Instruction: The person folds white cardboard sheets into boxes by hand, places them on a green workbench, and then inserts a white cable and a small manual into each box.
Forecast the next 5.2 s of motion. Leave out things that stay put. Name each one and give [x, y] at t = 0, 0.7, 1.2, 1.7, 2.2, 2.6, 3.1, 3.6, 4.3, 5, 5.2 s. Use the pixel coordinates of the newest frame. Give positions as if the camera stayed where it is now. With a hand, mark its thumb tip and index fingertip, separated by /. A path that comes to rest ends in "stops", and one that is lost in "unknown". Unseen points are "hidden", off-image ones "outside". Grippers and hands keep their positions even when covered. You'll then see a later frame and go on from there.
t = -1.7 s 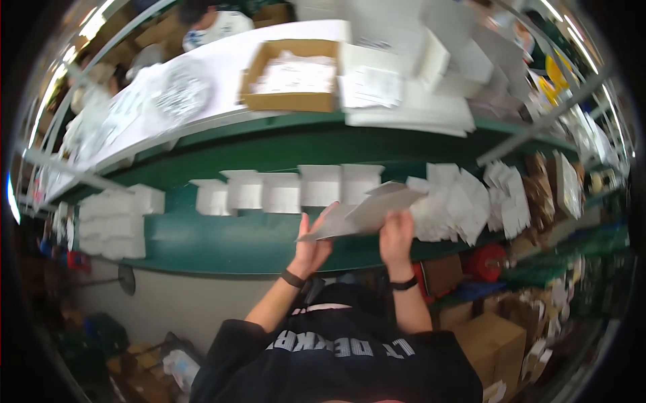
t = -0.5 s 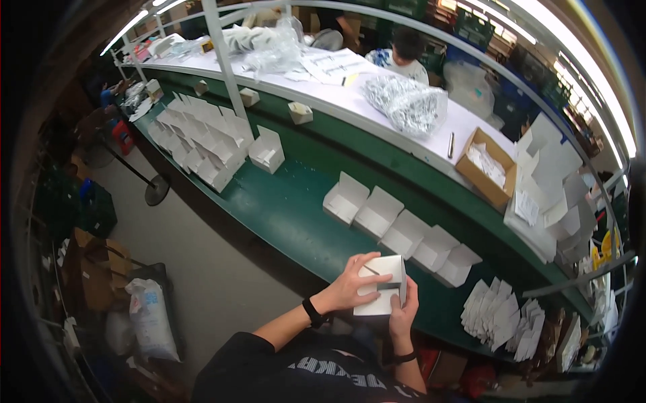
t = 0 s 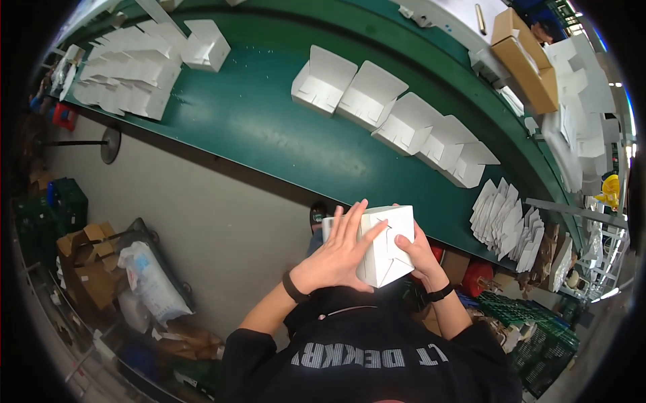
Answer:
small white cardboard box: [387, 245] [322, 126] [302, 124] stops
small white cardboard box: hidden hidden hidden hidden hidden hidden hidden hidden [505, 223] [519, 224] [508, 227]
left hand: [375, 282]/[388, 221] [315, 237]/[300, 209] [344, 244]/[330, 227] [334, 195]/[328, 189] [329, 195]/[327, 201] [205, 112]/[192, 103] [204, 105]/[193, 95] [206, 121]/[197, 111] [390, 248]/[391, 225] [482, 211]/[482, 208] [491, 205]/[492, 197]
right hand: [396, 235]/[395, 207] [305, 159]/[303, 150] [392, 173]/[387, 165] [488, 226]/[504, 211] [420, 218]/[415, 213] [220, 63]/[222, 45] [207, 28]/[206, 15] [389, 232]/[394, 234] [497, 221]/[507, 218] [530, 229]/[530, 221] [511, 240]/[510, 229]

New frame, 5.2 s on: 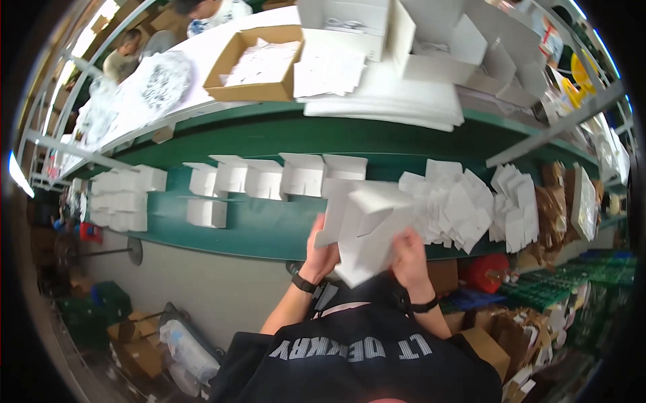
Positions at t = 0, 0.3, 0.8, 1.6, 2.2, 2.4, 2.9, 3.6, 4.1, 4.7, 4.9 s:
small white cardboard box: [365, 228] [345, 238] [337, 232] [258, 259] [258, 221] [254, 210] [231, 214] stops
small white cardboard box: hidden hidden hidden hidden hidden hidden hidden [442, 188] [305, 214] [281, 213] [277, 217]
left hand: [323, 216]/[343, 202] [331, 236]/[327, 202] [331, 239]/[305, 199] [260, 286]/[240, 236] [248, 281]/[239, 254] [261, 292]/[253, 269] [275, 283]/[271, 264] [334, 227]/[337, 214] [283, 229]/[278, 189] [268, 214]/[229, 183] [270, 228]/[254, 196]
right hand: [394, 238]/[391, 225] [374, 242]/[367, 228] [353, 249]/[366, 211] [275, 248]/[284, 217] [247, 244]/[243, 231] [252, 231]/[249, 226] [422, 201]/[423, 201] [471, 173]/[468, 166] [329, 208]/[324, 196] [295, 229]/[302, 186] [290, 232]/[290, 189]

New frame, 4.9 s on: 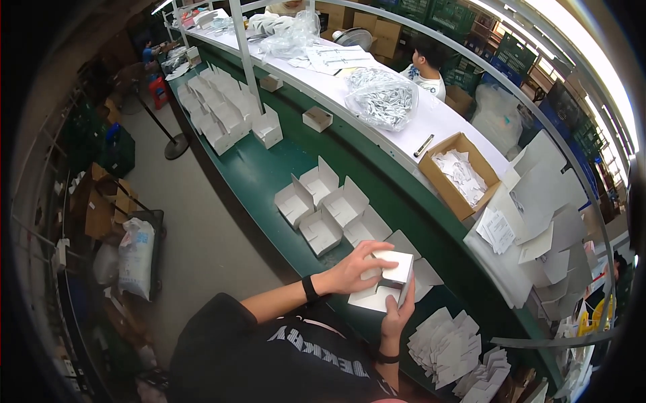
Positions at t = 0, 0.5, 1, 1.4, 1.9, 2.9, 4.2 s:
small white cardboard box: [385, 279] [374, 289] [360, 287] [355, 272] [345, 261] stops
small white cardboard box: hidden hidden hidden hidden hidden [440, 361] [413, 322]
left hand: [376, 283]/[397, 258] [364, 302]/[390, 273] [340, 314]/[375, 274] [302, 309]/[315, 290] [324, 322]/[336, 308] [379, 340]/[386, 329] [404, 333]/[414, 301]
right hand: [388, 297]/[410, 271] [377, 295]/[394, 274] [369, 295]/[380, 276] [331, 283]/[331, 277] [440, 336]/[442, 336] [423, 361]/[440, 355] [432, 334]/[431, 325]

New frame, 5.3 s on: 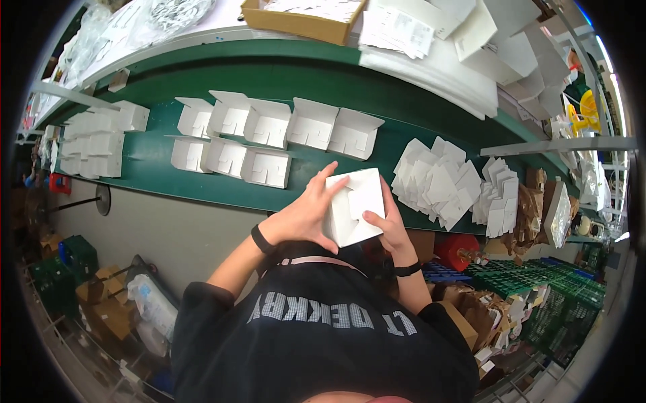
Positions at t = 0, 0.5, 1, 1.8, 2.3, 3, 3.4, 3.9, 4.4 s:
small white cardboard box: [353, 208] [329, 203] [310, 172] [310, 172] [310, 172] [310, 172] [310, 172] [315, 169] [306, 171]
small white cardboard box: hidden hidden hidden [458, 175] [416, 184] [381, 211] [361, 227] [383, 196] [352, 177]
left hand: [340, 240]/[352, 180] [299, 229]/[314, 194] [318, 235]/[321, 216] [395, 179]/[402, 176] [411, 192]/[402, 159] [376, 223]/[393, 201] [337, 256]/[369, 211] [307, 196]/[304, 170] [354, 64]/[355, 50]
right hand: [363, 213]/[374, 177] [348, 206]/[347, 186] [353, 188]/[352, 181] [474, 186]/[471, 182] [431, 197]/[426, 184] [390, 225]/[402, 198] [369, 232]/[383, 204] [362, 212]/[360, 200] [480, 158]/[473, 156]

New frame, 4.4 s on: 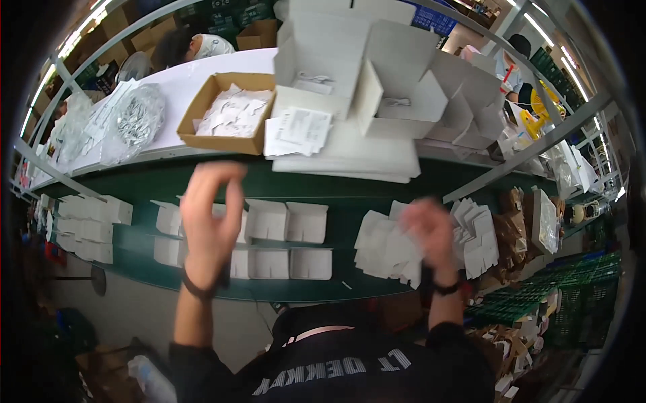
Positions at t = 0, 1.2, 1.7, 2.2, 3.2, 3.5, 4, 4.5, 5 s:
pair of large white open boxes: [358, 76] [387, 86] [177, 238] [193, 301] [371, 253] [392, 250] [398, 200] hidden hidden
pair of large white open boxes: [466, 106] [492, 124] [414, 234] [371, 167] hidden hidden hidden hidden hidden
left hand: [242, 186]/[241, 173] [343, 62]/[328, 55] [226, 226]/[228, 212] [218, 262]/[222, 253] [367, 252]/[363, 252] [396, 243]/[391, 244] [381, 251]/[387, 234] [346, 279]/[349, 263] [341, 85]/[333, 67]
right hand: [403, 220]/[397, 220] [497, 134]/[497, 139] [415, 236]/[420, 234] [347, 143]/[353, 139] [408, 243]/[409, 240] [423, 230]/[421, 229] [416, 171]/[417, 165] [373, 170]/[376, 160] [458, 190]/[456, 188]

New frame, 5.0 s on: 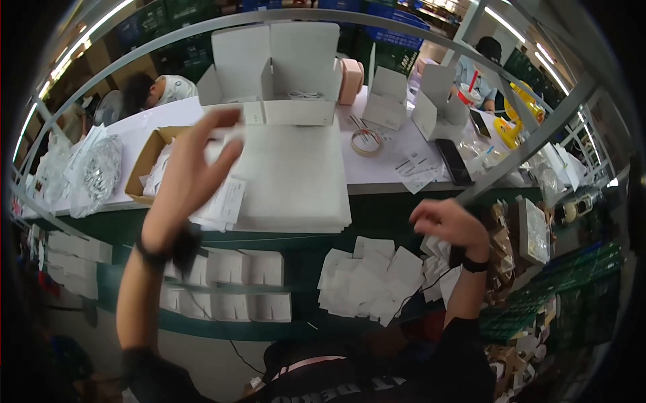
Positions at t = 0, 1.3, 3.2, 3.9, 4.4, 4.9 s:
pair of large white open boxes: [271, 81] [388, 206] hidden hidden hidden hidden
pair of white open boxes: [414, 101] [414, 101] [414, 101] [400, 101] [417, 102] [417, 103]
left hand: [236, 145]/[234, 123] [354, 256]/[341, 252] [338, 330]/[343, 314] [353, 331]/[359, 317] [351, 334]/[358, 322] [357, 328]/[368, 315]
right hand: [410, 233]/[409, 230] [473, 212]/[481, 174] [363, 252]/[367, 241] [390, 109]/[396, 103] [429, 94]/[444, 89] [423, 98]/[434, 92]

